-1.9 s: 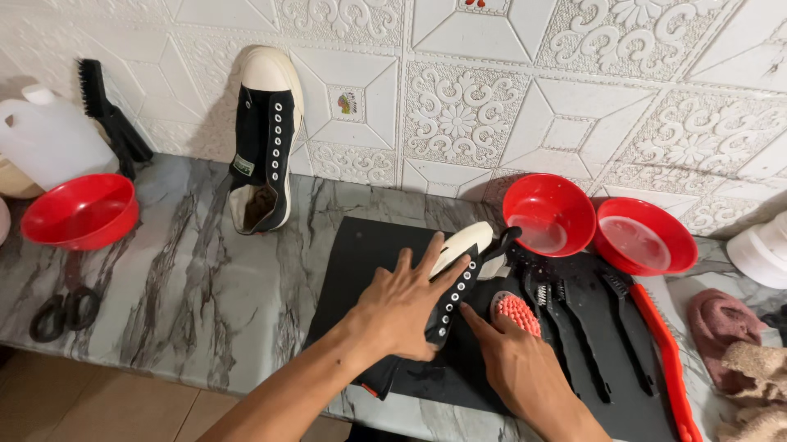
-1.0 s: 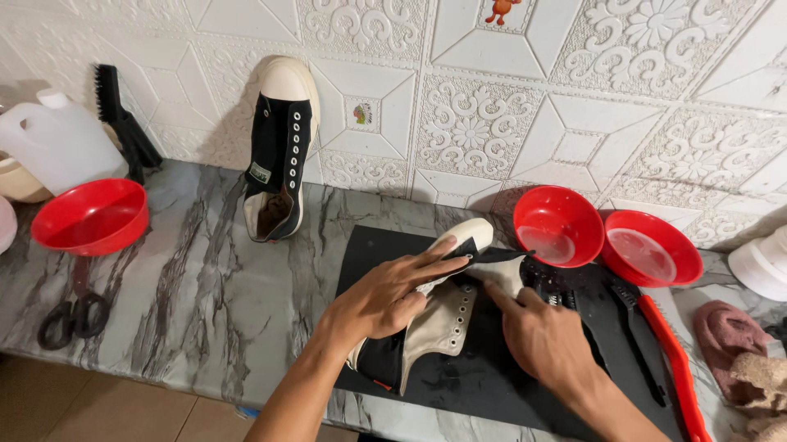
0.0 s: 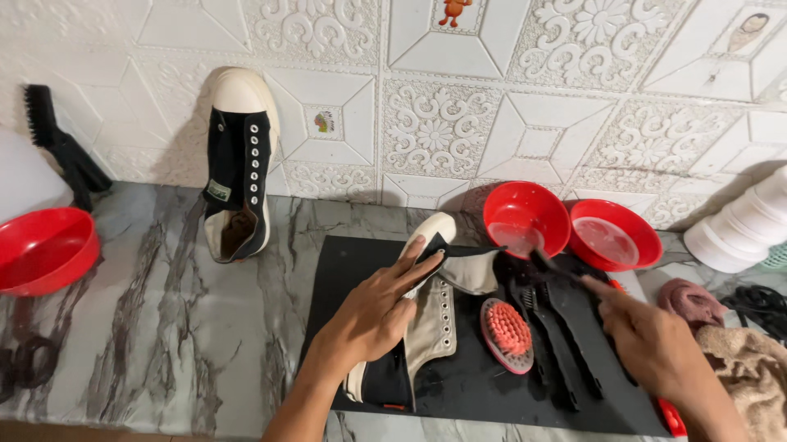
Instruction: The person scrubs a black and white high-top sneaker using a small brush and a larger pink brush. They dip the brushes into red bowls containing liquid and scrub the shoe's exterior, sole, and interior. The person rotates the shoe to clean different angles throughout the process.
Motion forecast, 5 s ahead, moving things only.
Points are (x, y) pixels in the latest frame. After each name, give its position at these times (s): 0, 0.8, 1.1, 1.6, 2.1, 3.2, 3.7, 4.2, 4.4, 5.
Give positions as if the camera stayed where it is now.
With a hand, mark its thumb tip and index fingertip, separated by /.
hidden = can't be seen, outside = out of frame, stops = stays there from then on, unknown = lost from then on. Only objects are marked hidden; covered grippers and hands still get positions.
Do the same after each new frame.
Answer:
small black brush: (575, 276) (618, 236) (551, 247) (451, 311) (455, 318) (630, 230) (630, 236) (552, 248) (507, 282) (465, 315)
left hand: (413, 302)/(442, 262) (413, 308)/(443, 263) (414, 308)/(446, 262) (414, 310)/(446, 265) (423, 313)/(452, 271) (414, 315)/(447, 267) (414, 315)/(447, 266) (416, 313)/(445, 266) (416, 314)/(445, 267) (420, 319)/(450, 270)
right hand: (613, 322)/(588, 283) (644, 260)/(631, 246) (574, 268)/(560, 254) (490, 338)/(462, 314) (492, 342)/(459, 325) (660, 260)/(647, 241) (661, 257)/(644, 248) (583, 268)/(568, 251) (548, 306)/(526, 286) (506, 320)/(476, 311)

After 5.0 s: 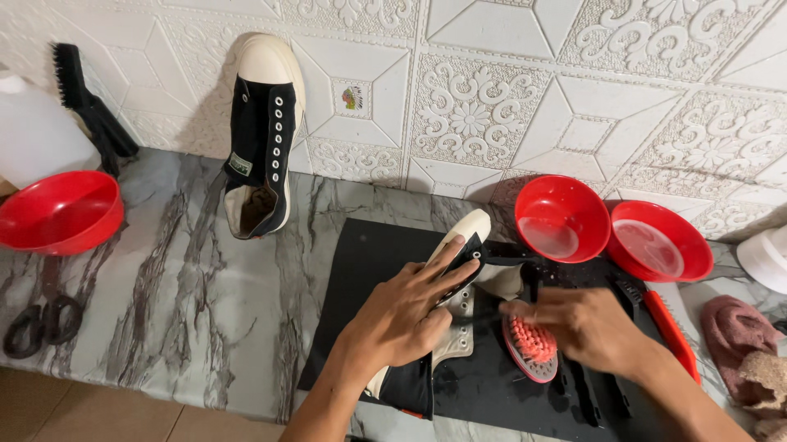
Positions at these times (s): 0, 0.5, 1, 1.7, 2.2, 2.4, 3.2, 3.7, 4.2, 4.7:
small black brush: (487, 316) (484, 327) (455, 355) (477, 327) (680, 259) (690, 251) (461, 323) (468, 331) (467, 350) (482, 346)
left hand: (441, 318)/(477, 268) (443, 321)/(478, 273) (442, 321)/(479, 269) (436, 313)/(473, 266) (436, 312)/(472, 263) (433, 314)/(473, 263) (424, 310)/(470, 263) (429, 310)/(473, 267) (434, 318)/(474, 268) (440, 315)/(474, 271)
right hand: (531, 326)/(500, 312) (550, 337)/(492, 328) (515, 371)/(462, 355) (520, 358)/(491, 331) (721, 289)/(692, 269) (717, 276)/(701, 266) (517, 372)/(478, 333) (524, 364)/(488, 337) (527, 388)/(481, 356) (545, 352)/(499, 346)

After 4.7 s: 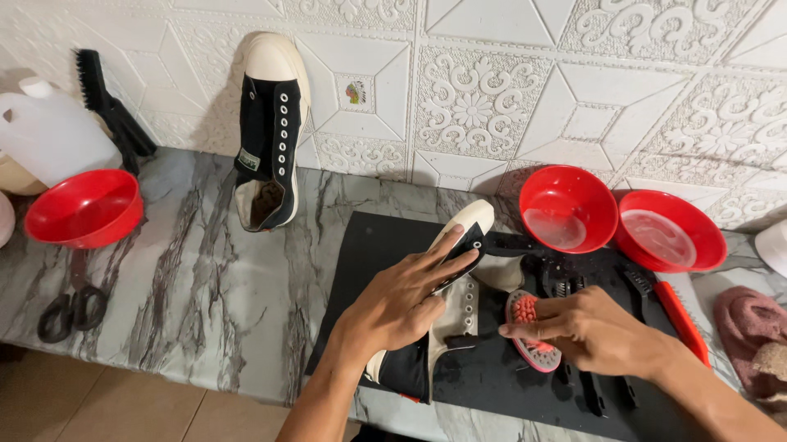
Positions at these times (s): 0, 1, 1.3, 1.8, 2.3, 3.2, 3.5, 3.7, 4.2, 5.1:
small black brush: (484, 336) (472, 303) (484, 273) (450, 317) (474, 282) (702, 239) (610, 232) (586, 241) (555, 276) (456, 334)
right hand: (548, 342)/(502, 336) (512, 330)/(478, 307) (526, 310)/(498, 271) (471, 369)/(454, 324) (498, 327)/(480, 284) (736, 275)/(710, 254) (640, 263)/(623, 241) (618, 269)/(601, 250) (592, 331)/(579, 287) (509, 370)/(464, 333)

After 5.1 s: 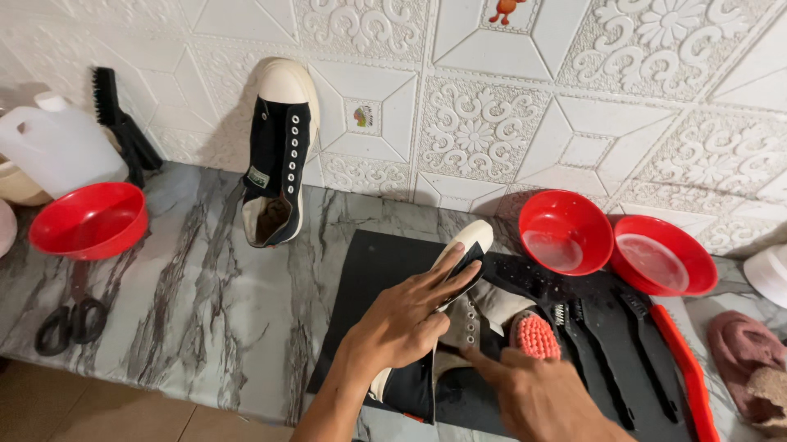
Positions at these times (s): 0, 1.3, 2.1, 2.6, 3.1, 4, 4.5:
black and white high-top sneaker: (435, 329) (435, 325) (434, 328) (438, 330) (440, 326) (449, 310) (425, 212)
small black brush: (457, 351) (504, 338) (452, 357) (481, 308) (539, 322) (678, 356) (688, 273)
left hand: (438, 320)/(480, 272) (436, 318)/(475, 272) (438, 324)/(478, 275) (439, 322)/(479, 275) (446, 325)/(481, 275) (474, 259)/(482, 225) (396, 198)/(382, 166)
right hand: (510, 389)/(466, 351) (553, 402)/(509, 352) (520, 378)/(476, 342) (512, 376)/(485, 324) unknown

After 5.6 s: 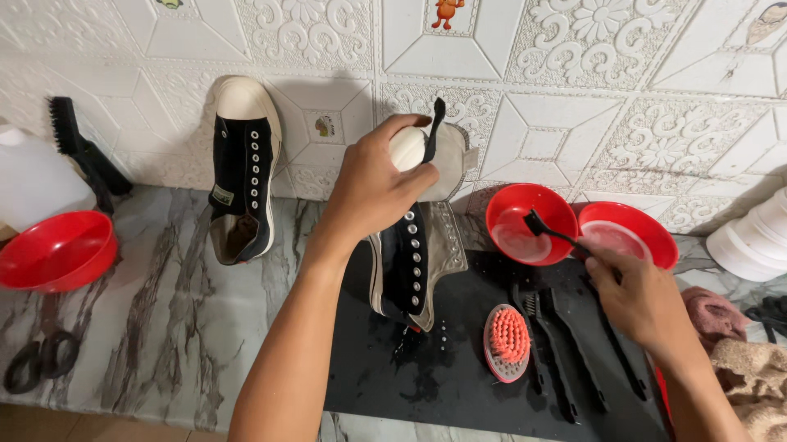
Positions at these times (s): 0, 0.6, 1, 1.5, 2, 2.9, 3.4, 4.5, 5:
black and white high-top sneaker: (416, 233) (414, 228) (405, 236) (382, 233) (402, 234) (430, 242) (430, 245) (332, 274) (344, 271)
small black brush: (566, 238) (428, 330) (438, 343) (436, 335) (436, 307) (457, 324) (450, 337) (396, 328) (406, 332)
left hand: (430, 177)/(436, 139) (432, 180)/(425, 135) (410, 190)/(412, 147) (383, 185)/(388, 147) (419, 194)/(426, 151) (470, 220)/(485, 168) (468, 218)/(486, 168) (325, 270)/(317, 214) (337, 254)/(329, 206)
right hand: (592, 273)/(578, 247) (475, 374)/(437, 337) (493, 402)/(454, 350) (491, 387)/(453, 341) (481, 372)/(448, 323) (504, 389)/(467, 338) (497, 400)/(461, 350) (445, 406)/(418, 349) (445, 404)/(420, 348)

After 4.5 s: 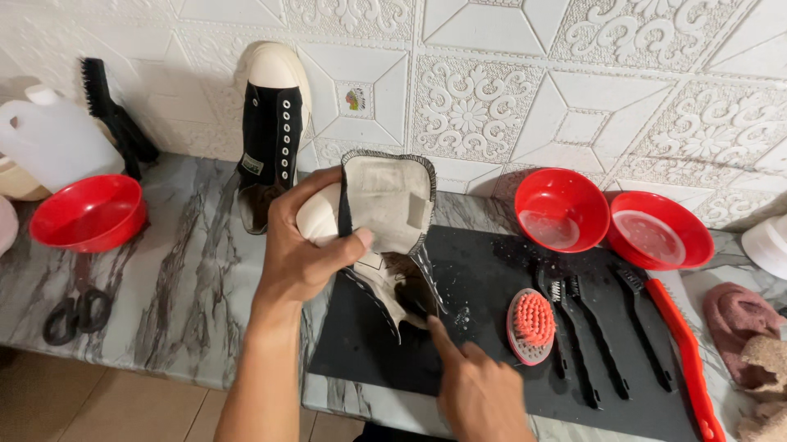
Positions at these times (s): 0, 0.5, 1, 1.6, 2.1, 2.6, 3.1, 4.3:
black and white high-top sneaker: (374, 246) (387, 243) (402, 239) (394, 283) (404, 292) (404, 265) (416, 279) (441, 282)
small black brush: (421, 308) (430, 312) (475, 319) (671, 252) (578, 240) (525, 269) (480, 280) (494, 280)
left hand: (368, 241)/(360, 185) (382, 225)/(374, 177) (390, 226)/(372, 189) (377, 325)/(338, 310) (407, 345)/(366, 292) (407, 295)/(390, 257) (414, 311)/(401, 261) (437, 319)/(416, 255)
right hand: (466, 387)/(442, 330) (466, 385)/(444, 329) (520, 387)/(504, 341) (705, 282)/(676, 256) (615, 271)/(588, 249) (567, 299)/(551, 287) (503, 304)/(478, 291) (530, 308)/(501, 282)

